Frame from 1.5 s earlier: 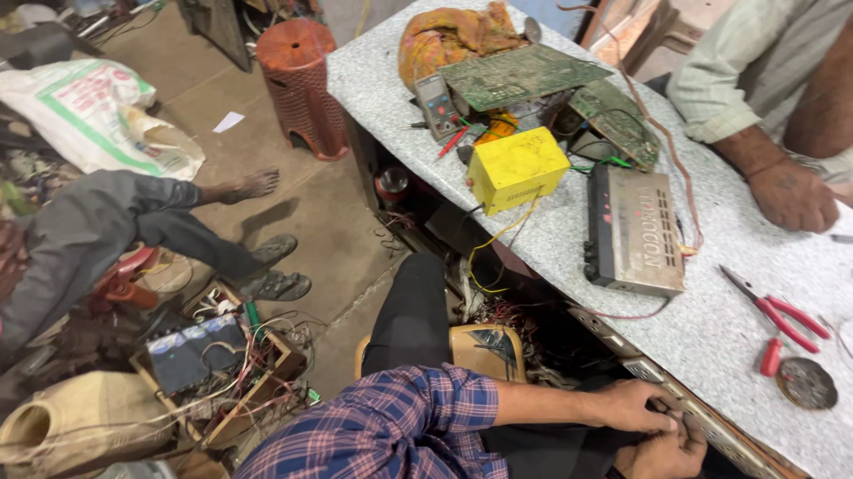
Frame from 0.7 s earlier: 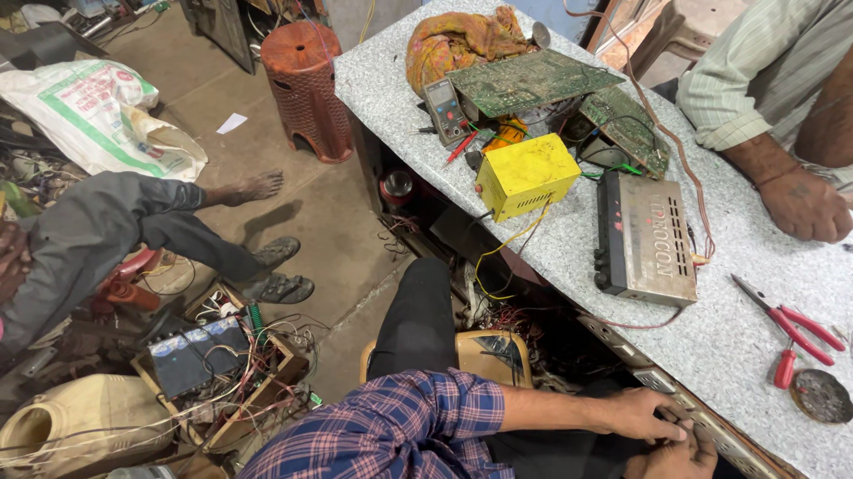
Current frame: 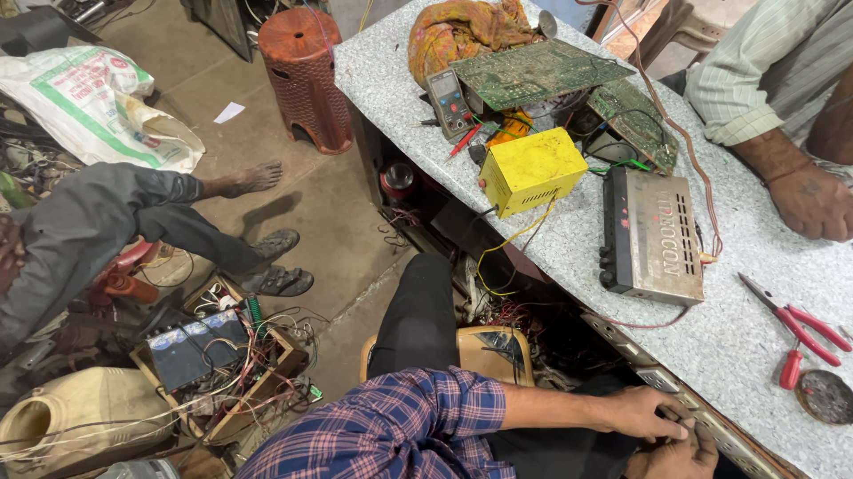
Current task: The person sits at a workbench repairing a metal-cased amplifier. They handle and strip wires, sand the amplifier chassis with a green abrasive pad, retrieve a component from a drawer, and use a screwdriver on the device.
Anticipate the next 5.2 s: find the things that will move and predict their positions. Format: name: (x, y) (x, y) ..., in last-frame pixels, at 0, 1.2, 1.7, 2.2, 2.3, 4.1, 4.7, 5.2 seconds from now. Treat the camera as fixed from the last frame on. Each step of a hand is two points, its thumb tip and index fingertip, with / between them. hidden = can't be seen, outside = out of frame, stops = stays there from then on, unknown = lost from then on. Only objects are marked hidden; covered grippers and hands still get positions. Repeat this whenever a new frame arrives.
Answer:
thin black power wire: (670, 416) hidden hidden (623, 409) (634, 415) (662, 412) (636, 408) (616, 395)
left hand: (696, 437)/(696, 422) (503, 300)/(508, 288) outside (92, 347)/(86, 329) (100, 362)/(120, 330) (145, 426)/(93, 417) (206, 405)/(196, 405) (200, 368)/(198, 364)

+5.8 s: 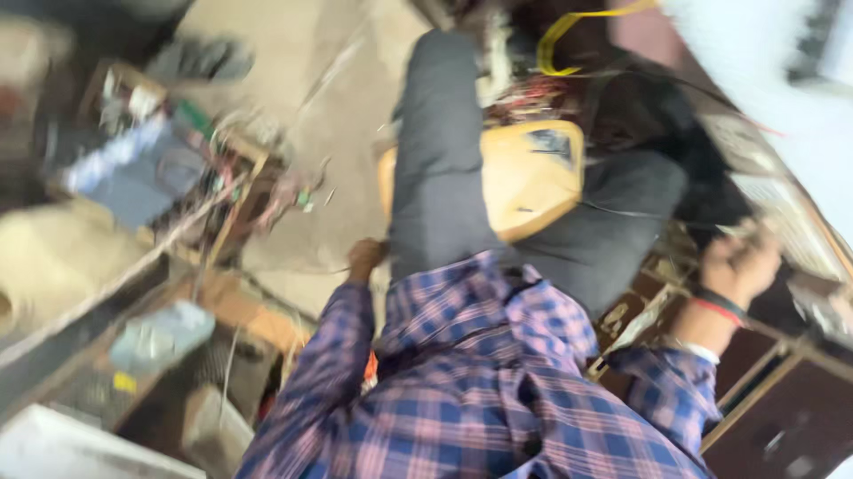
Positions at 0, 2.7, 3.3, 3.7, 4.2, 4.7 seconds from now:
metal-cased amplifier: (826, 43) (826, 43) (851, 15) outside outside outside
long cable with metal connector: (313, 271) hidden (739, 70) (693, 91) (684, 104) (756, 86)
thin black power wire: (700, 225) (750, 237) (737, 239) (730, 241) stops
right hand: (774, 216)/(768, 219) (784, 234)/(785, 237) (778, 237)/(780, 240) stops

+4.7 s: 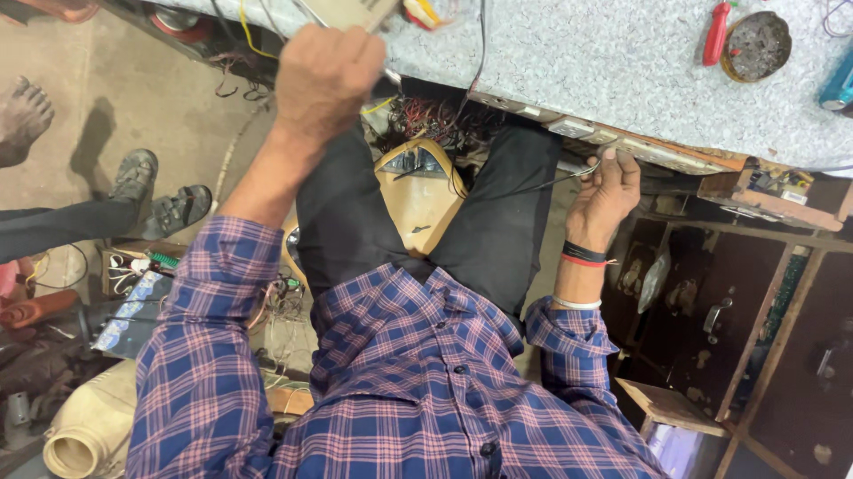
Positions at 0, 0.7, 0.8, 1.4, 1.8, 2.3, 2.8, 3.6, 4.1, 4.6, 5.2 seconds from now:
metal-cased amplifier: (349, 11) (305, 17) (298, 10) outside outside outside outside outside outside outside outside
long cable with metal connector: (380, 77) (319, 89) (323, 85) (348, 56) (355, 60) (309, 98) (160, 86) (425, 16) (422, 7) (63, 415) hidden
thin black power wire: (576, 174) (570, 173) (575, 170) (585, 145) (580, 157) (581, 166) (586, 168) (580, 168) (582, 164) (577, 161) (583, 153)
left hand: (367, 62)/(359, 71) (357, 50)/(364, 76) (360, 45)/(369, 66) (377, 22)/(400, 19) (385, 31)/(397, 43) (329, 52)/(326, 50) outside (404, 15)/outside outside outside outside
right hand: (611, 154)/(619, 153) (609, 151)/(616, 149) (609, 151)/(615, 149) (620, 124)/(628, 115) (616, 131)/(625, 123) (616, 147)/(624, 144) (618, 147)/(627, 147) (615, 149)/(623, 146) (612, 145)/(622, 143) (613, 137)/(624, 131) (621, 131)/(626, 129)

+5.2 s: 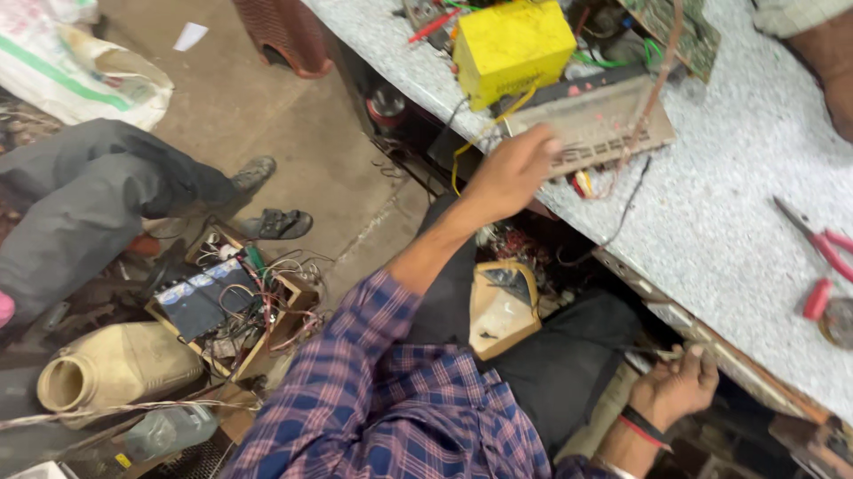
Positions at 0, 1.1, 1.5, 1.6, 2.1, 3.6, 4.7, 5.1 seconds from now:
left hand: (555, 150)/(556, 148) (539, 221)/(537, 217) (539, 225)/(538, 218) (537, 225)/(536, 218) (531, 224)/(534, 218) (540, 210)/(547, 208) (527, 219)/(531, 215) (522, 220)/(528, 214)

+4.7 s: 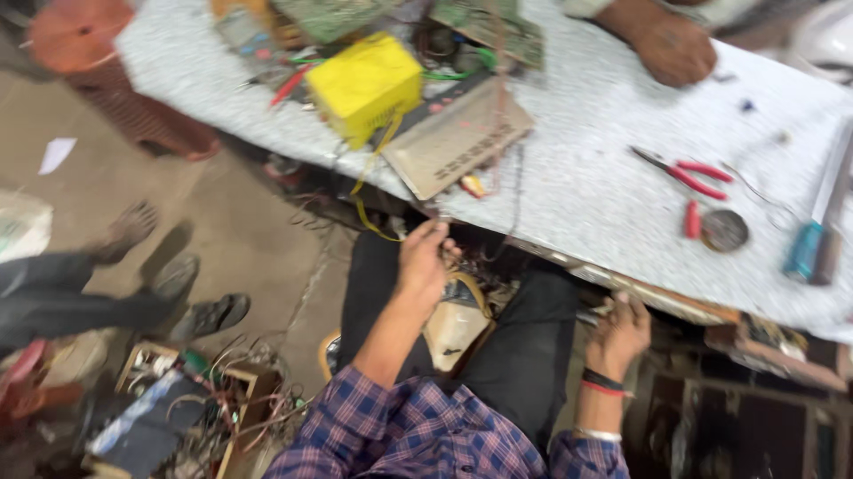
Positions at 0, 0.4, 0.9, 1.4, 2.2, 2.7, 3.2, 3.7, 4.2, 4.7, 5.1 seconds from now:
long cable with metal connector: (441, 224) (438, 229) (439, 227) (440, 227) (439, 226) (440, 228) (438, 229) (438, 230) (443, 229) (453, 211) (453, 209)
left hand: (443, 226)/(445, 222) (438, 229)/(441, 222) (438, 229)/(442, 223) (439, 229)/(443, 223) (439, 229)/(444, 223) (440, 229)/(445, 222) (438, 232)/(442, 226) (438, 232)/(443, 226) (443, 229)/(447, 225) (454, 214)/(459, 212) (453, 213)/(459, 210)
right hand: (621, 297)/(631, 295) (620, 300)/(627, 301) (621, 300)/(629, 303) (620, 301)/(628, 303) (622, 301)/(630, 303) (622, 302)/(631, 303) (620, 304)/(629, 305) (619, 303)/(628, 305) (624, 299)/(632, 298) (633, 284)/(634, 282) (632, 280)/(639, 280)

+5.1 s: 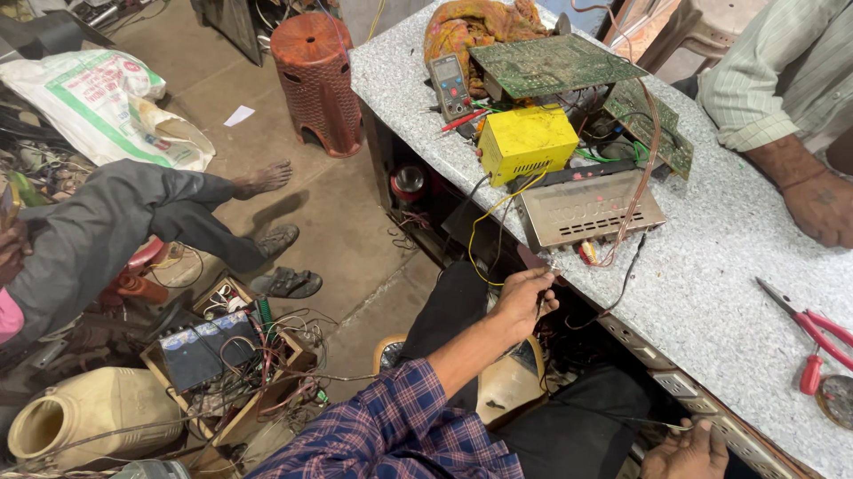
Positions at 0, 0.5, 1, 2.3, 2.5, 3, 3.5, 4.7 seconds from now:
long cable with metal connector: (552, 271) (552, 275) (551, 274) (553, 275) (551, 274) (552, 275) (551, 276) (480, 277)
left hand: (551, 275)/(557, 275) (549, 277)/(555, 277) (548, 276)/(554, 276) (551, 278)/(557, 278) (551, 278)/(557, 278) (551, 278)/(557, 277) (551, 277)/(557, 277) (478, 284)/(482, 279)

